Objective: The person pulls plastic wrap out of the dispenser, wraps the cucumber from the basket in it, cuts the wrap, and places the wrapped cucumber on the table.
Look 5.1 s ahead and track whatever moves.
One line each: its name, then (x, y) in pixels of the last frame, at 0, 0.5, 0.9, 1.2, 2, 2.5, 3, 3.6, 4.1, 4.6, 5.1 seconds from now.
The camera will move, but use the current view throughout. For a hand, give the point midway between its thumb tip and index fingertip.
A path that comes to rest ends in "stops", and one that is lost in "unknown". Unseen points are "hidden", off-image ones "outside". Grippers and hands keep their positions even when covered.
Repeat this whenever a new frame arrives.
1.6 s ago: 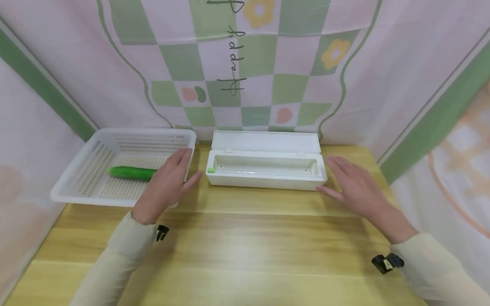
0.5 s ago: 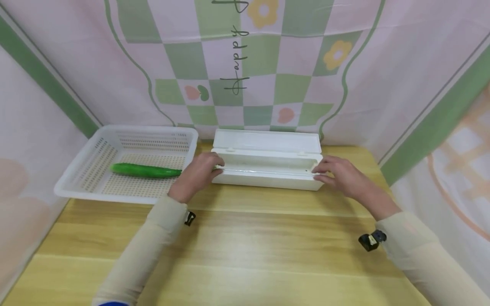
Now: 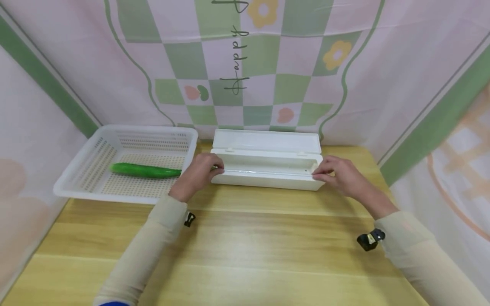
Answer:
clear plastic wrap sheet: (266, 173) (267, 172) (267, 171) (267, 170) (267, 167) (267, 166) (268, 164) (268, 164) (267, 165) (266, 163) (266, 160)
left hand: (234, 171) (235, 169) (234, 167) (234, 166) (234, 163) (233, 159) (234, 158) (234, 158) (233, 160) (229, 156) (227, 153)
right hand: (324, 177) (324, 175) (324, 170) (324, 168) (324, 167) (325, 164) (325, 163) (325, 162) (323, 166) (325, 160) (330, 157)

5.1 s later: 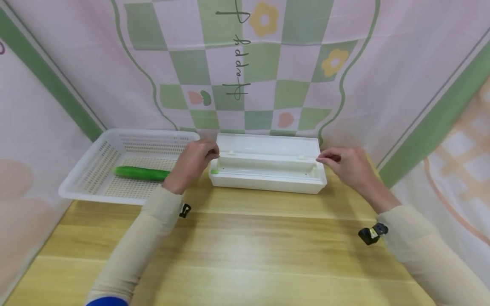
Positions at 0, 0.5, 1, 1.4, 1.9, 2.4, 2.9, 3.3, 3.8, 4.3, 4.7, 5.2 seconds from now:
clear plastic wrap sheet: (267, 162) (268, 161) (268, 158) (271, 156) (274, 153) (276, 150) (278, 149) (279, 150) (283, 183) (275, 217) (274, 232) (267, 233)
left hand: (229, 156) (227, 154) (225, 152) (226, 149) (231, 147) (230, 145) (223, 144) (215, 149) (206, 207) (198, 264) (202, 294) (208, 288)
right hand: (329, 159) (333, 154) (341, 149) (347, 143) (355, 134) (367, 124) (386, 116) (395, 117) (413, 176) (395, 260) (371, 296) (342, 302)

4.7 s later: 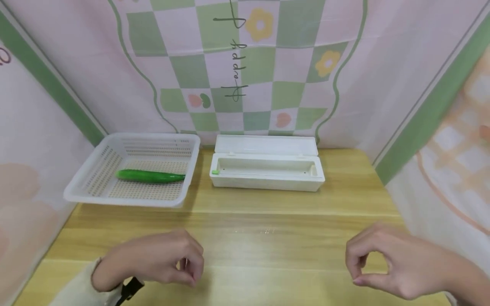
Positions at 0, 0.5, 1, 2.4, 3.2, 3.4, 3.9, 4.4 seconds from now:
clear plastic wrap sheet: (273, 224) (267, 228) (267, 229) (267, 234) stops
left hand: (205, 286) (211, 284) (216, 287) (212, 280) (209, 277) (214, 254) (223, 186) (223, 174)
right hand: (368, 282) (342, 293) (335, 291) (333, 301) (330, 290) (326, 253) (332, 190) (332, 178)

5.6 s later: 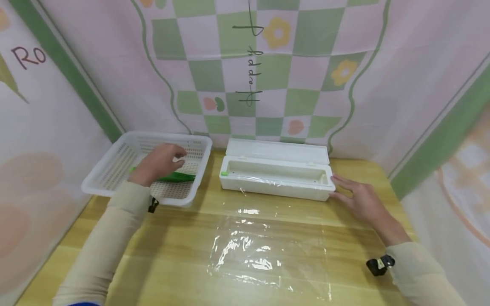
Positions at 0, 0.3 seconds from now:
left hand: (196, 159) (178, 153)

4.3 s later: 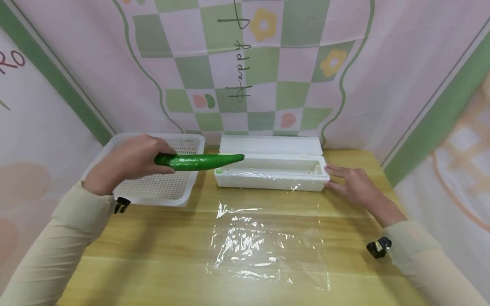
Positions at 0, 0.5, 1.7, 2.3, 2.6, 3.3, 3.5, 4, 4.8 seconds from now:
green cucumber: (195, 162) (231, 179) (275, 239) (271, 252) (272, 254) (270, 252) stops
left hand: (185, 169) (218, 183) (261, 240) (260, 253) (261, 256) (256, 247) (246, 239) (229, 268) (232, 263)
right hand: (335, 175) (335, 175) (335, 175) (334, 175) (335, 175) (328, 183) (320, 203) (312, 266) (319, 280)

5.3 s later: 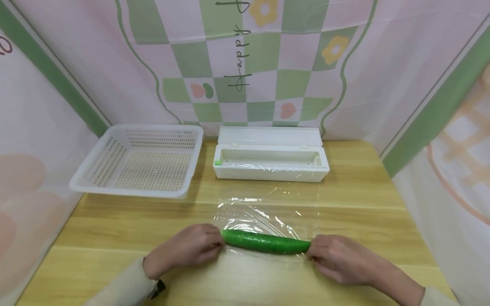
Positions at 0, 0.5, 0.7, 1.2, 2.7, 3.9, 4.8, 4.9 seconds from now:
clear plastic wrap sheet: (268, 216) (269, 212) (269, 212) (269, 211) (269, 206) (270, 205) stops
green cucumber: (267, 243) (268, 241) (268, 241) (269, 239) (268, 234) (268, 236) (268, 231) (268, 231)
left hand: (232, 249) (232, 239) (233, 238) (235, 234) (246, 227) (244, 234) (247, 224) (249, 222)
right hand: (321, 263) (323, 249) (321, 244) (321, 244) (309, 241) (304, 237) (303, 233) (303, 232)

